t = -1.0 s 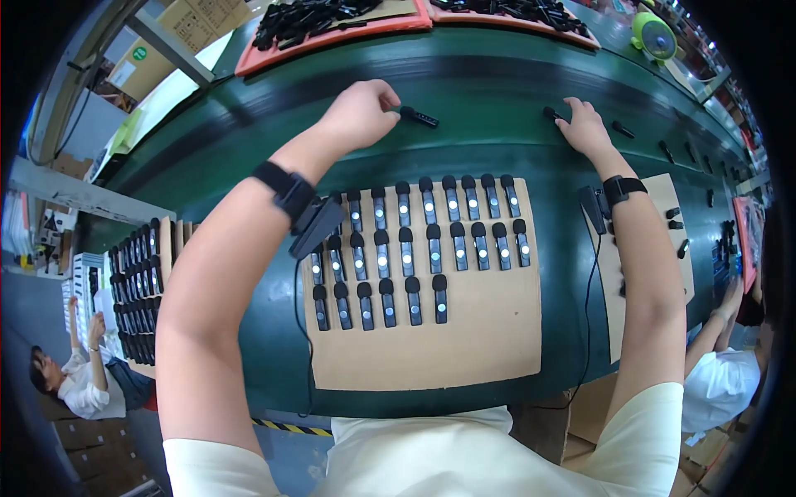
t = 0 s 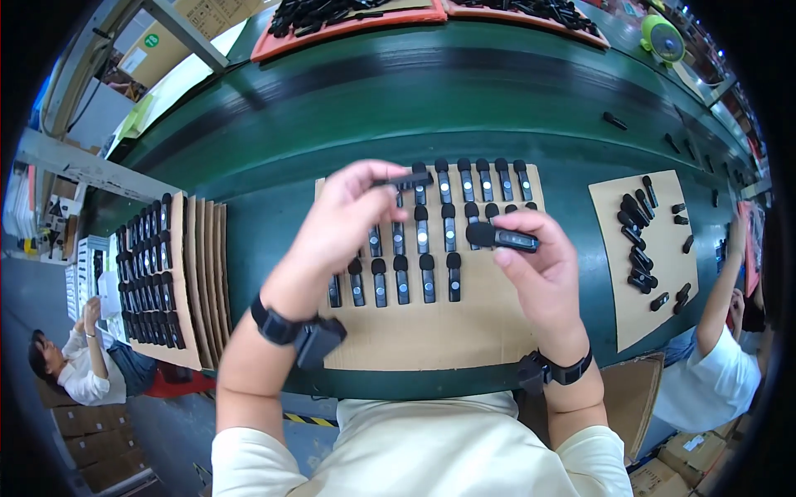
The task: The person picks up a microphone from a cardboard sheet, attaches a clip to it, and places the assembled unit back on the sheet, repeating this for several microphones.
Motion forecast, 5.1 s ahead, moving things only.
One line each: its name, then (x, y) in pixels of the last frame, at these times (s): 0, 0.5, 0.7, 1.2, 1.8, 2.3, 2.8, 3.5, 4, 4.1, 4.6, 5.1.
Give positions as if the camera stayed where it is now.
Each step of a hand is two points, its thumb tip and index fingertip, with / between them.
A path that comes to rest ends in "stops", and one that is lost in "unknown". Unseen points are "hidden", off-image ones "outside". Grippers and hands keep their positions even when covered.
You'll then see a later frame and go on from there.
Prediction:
black clip-on microphone: (403, 181) (390, 269) (386, 275) (388, 274) (387, 275) (409, 285) (464, 297) (483, 269) (483, 257) stops
black clip-on microphone: (502, 237) (471, 271) (464, 278) (464, 283) (461, 285) (443, 289) (486, 301) (502, 275) (502, 268) stops
black clip-on microphone: (614, 121) (614, 121) (614, 121) (614, 121) (614, 121) (614, 121) (614, 121) (614, 121) (614, 121) (614, 121) (469, 135) (459, 225)
left hand: (395, 189)/(403, 174) (399, 293)/(395, 263) (402, 306)/(398, 276) (403, 318)/(403, 288) (405, 317)/(404, 287) (417, 316)/(417, 294) (453, 326)/(463, 305) (477, 323)/(487, 305) (476, 309)/(486, 294) (472, 302)/(480, 287) (432, 250)/(431, 216) (442, 274)/(437, 242)
right hand: (495, 254)/(499, 221) (469, 291)/(471, 262) (464, 301)/(466, 271) (465, 312)/(465, 282) (467, 312)/(465, 285) (468, 311)/(451, 290) (493, 320)/(491, 298) (511, 316)/(505, 301) (538, 193)/(536, 171) (535, 146)/(535, 128) (485, 162)/(486, 150) (584, 113)/(584, 98)

